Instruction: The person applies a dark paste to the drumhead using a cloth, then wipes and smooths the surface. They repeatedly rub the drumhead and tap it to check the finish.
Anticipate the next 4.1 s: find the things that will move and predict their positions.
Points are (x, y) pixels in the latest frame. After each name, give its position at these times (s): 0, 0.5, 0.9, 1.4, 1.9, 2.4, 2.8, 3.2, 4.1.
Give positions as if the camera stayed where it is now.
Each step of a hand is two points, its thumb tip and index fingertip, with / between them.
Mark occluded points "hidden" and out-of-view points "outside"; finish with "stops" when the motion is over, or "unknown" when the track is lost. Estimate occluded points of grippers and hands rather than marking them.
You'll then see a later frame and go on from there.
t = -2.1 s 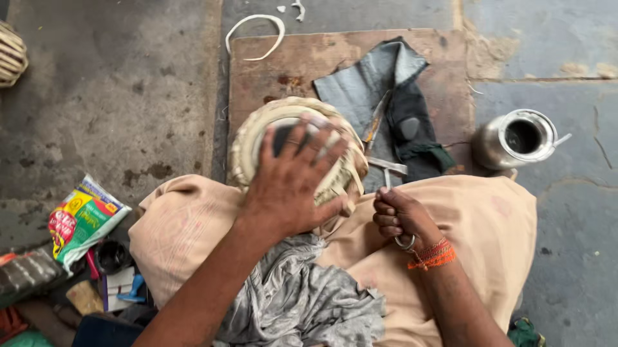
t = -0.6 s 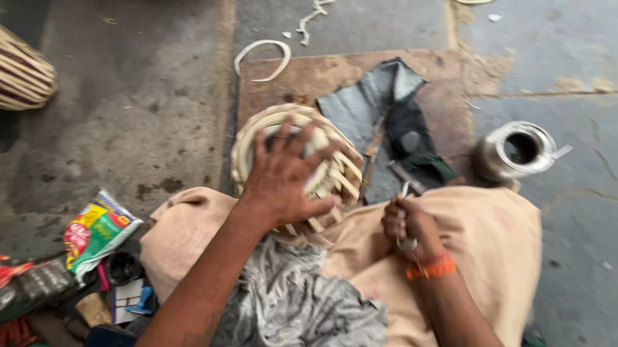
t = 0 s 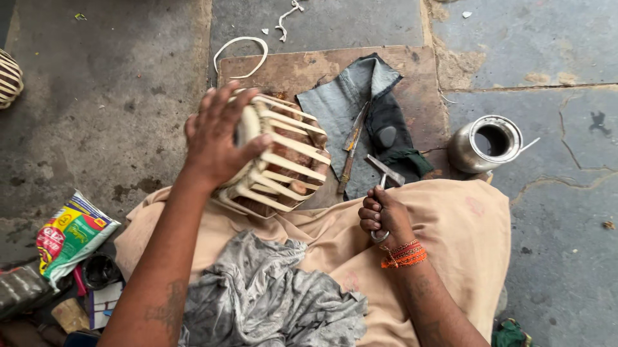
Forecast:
tabla drum: (268, 154) (263, 154) (261, 155) (263, 168) (262, 166) (302, 175) (258, 158) (259, 159) (258, 172)
small metal hammer: (381, 187) (340, 189) (354, 189) (371, 194) (360, 189) (394, 184) (374, 187) (327, 187) (358, 178)
left hand: (280, 145)/(257, 90) (258, 148)/(234, 99) (271, 148)/(248, 95) (261, 148)/(244, 109) (273, 151)/(254, 112) (364, 190)/(363, 131) (259, 136)/(243, 98) (257, 142)/(240, 105) (284, 185)/(271, 132)
right hand: (373, 181)/(369, 191) (339, 192)/(346, 207) (349, 192)/(356, 210) (362, 189)/(368, 200) (351, 194)/(361, 211) (393, 180)/(381, 188) (364, 185)/(361, 193) (336, 195)/(343, 208) (352, 181)/(353, 191)

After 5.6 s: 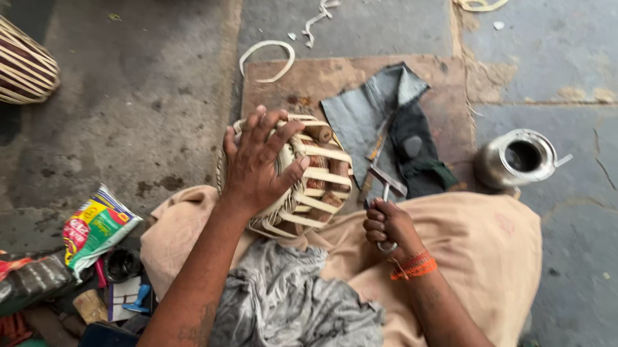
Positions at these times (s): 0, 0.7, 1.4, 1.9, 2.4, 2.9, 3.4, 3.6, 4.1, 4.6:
tabla drum: (288, 174) (315, 172) (316, 167) (316, 171) (317, 176) (321, 176) (318, 187) (322, 187) (323, 191) (332, 196)
small metal hammer: (385, 197) (552, 267) (542, 286) (535, 300) (535, 300) (535, 300) hidden hidden hidden hidden
small dark green cloth: (433, 173) (433, 173) (419, 173) (551, 195) (517, 150) (567, 181) (565, 184) (538, 167) (379, 156) (366, 170)
left hand: (308, 162)/(299, 124) (358, 147)/(343, 108) (271, 129)/(264, 119) (270, 165)/(259, 146) (298, 202)/(254, 171) (299, 135)/(303, 118) (313, 209)/(274, 159) (329, 262)/(314, 206) (318, 145)/(323, 120) (321, 140)/(327, 134)
right hand: (371, 198)/(378, 214) (550, 241)/(565, 239) (408, 173)/(408, 159) (525, 134)/(517, 132) (511, 144)/(520, 136) (545, 117)/(550, 132) (553, 132)/(553, 123) (529, 127)/(529, 118) (376, 165)/(372, 149) (351, 182)/(344, 166)

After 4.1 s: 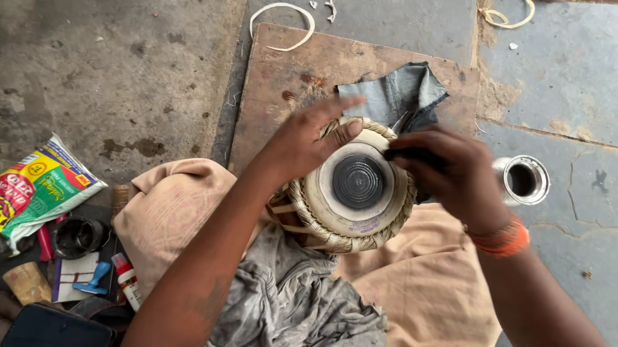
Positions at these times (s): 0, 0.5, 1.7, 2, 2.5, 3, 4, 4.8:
small dark green cloth: (410, 156) (393, 164) (403, 185) (430, 202) (404, 181) (415, 165) (398, 159) (401, 166)
left hand: (357, 135)/(358, 106) (351, 128)/(351, 121) (346, 129)/(350, 122) (330, 118)/(324, 106) (344, 126)/(342, 124) (349, 127)/(346, 107) (350, 134)/(358, 124) (356, 138)/(360, 124)
right hand: (408, 166)/(407, 148) (380, 180)/(378, 162) (393, 185)/(391, 172) (403, 181)/(402, 167) (393, 187)/(391, 172) (394, 171)/(393, 157) (387, 175)/(385, 160) (387, 185)/(383, 168)

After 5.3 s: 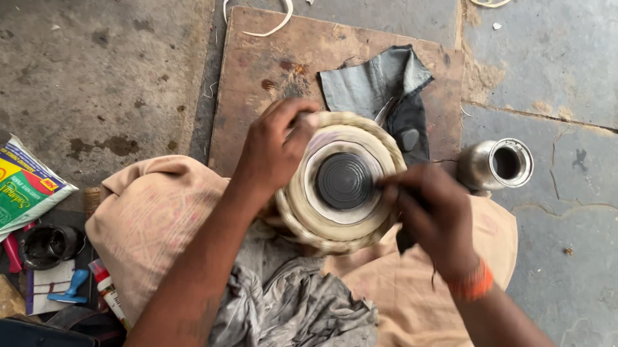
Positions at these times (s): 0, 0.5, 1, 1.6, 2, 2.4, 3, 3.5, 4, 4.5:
small dark green cloth: (408, 217) (367, 149) (400, 211) (387, 168) (413, 196) (380, 155) (412, 177) (394, 207) (386, 163) (412, 186)
left hand: (315, 114)/(318, 105) (330, 117)/(341, 108) (323, 118)/(332, 109) (329, 119)/(335, 117) (313, 107)/(308, 98) (332, 115)/(344, 107) (319, 110)/(324, 103) (326, 115)/(328, 115) (334, 116)/(338, 112) (320, 104)/(309, 103)
right hand: (388, 189)/(386, 176) (359, 159)/(350, 145) (383, 194)/(380, 181) (374, 174)/(373, 159) (388, 179)/(387, 168) (367, 168)/(362, 151) (383, 171)/(381, 158) (380, 198)/(379, 182) (373, 172)/(371, 158) (388, 172)/(387, 162)

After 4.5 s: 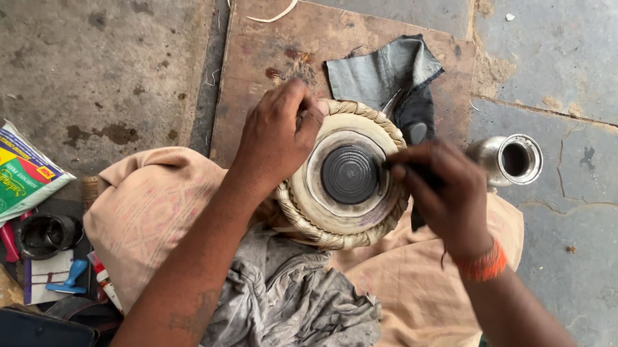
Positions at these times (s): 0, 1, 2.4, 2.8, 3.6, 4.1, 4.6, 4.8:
small dark green cloth: (419, 183) (385, 150) (419, 168) (404, 166) (399, 162) (411, 157) (413, 211) (417, 164)
left hand: (326, 96)/(314, 94) (339, 111)/(344, 100) (318, 97)/(301, 97) (335, 107)/(339, 101) (338, 106)/(343, 96) (341, 103)/(340, 85) (321, 101)/(326, 90) (329, 102)/(322, 85)
right hand: (394, 169)/(394, 158) (373, 160)/(371, 144) (397, 162)/(397, 152) (386, 170)/(387, 157) (381, 162)/(383, 148) (388, 156)/(389, 144) (393, 184)/(396, 173) (393, 160)/(394, 151)

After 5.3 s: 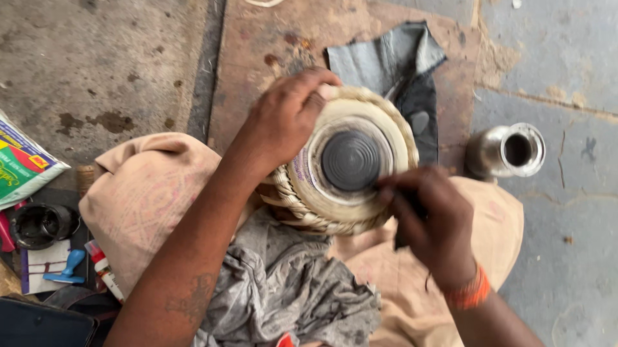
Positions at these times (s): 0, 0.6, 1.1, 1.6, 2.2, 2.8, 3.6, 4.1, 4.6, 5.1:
small dark green cloth: (406, 210) (404, 184) (404, 137) (410, 202) (393, 142) (422, 173) (417, 197) (403, 183) hidden hidden
crumpled grey rag: (293, 282) (293, 282) (293, 282) (293, 282) (293, 282) (293, 282) (293, 282) (293, 282) (293, 282) (262, 304)
left hand: (325, 90)/(330, 78) (332, 96)/(340, 89) (338, 99)/(343, 84) (319, 82)/(315, 82) (340, 91)/(342, 89) (312, 86)/(301, 85) (312, 82)/(301, 81) (326, 89)/(324, 85) (293, 143)/(277, 121) (236, 267)/(221, 266)
right hand: (392, 178)/(394, 165) (390, 171)/(392, 158) (384, 142)/(385, 130) (395, 171)/(397, 162) (372, 150)/(372, 134) (401, 158)/(401, 149) (394, 169)/(398, 158) (390, 169)/(393, 158) (416, 111)/(427, 94) (324, 278)/(319, 259)

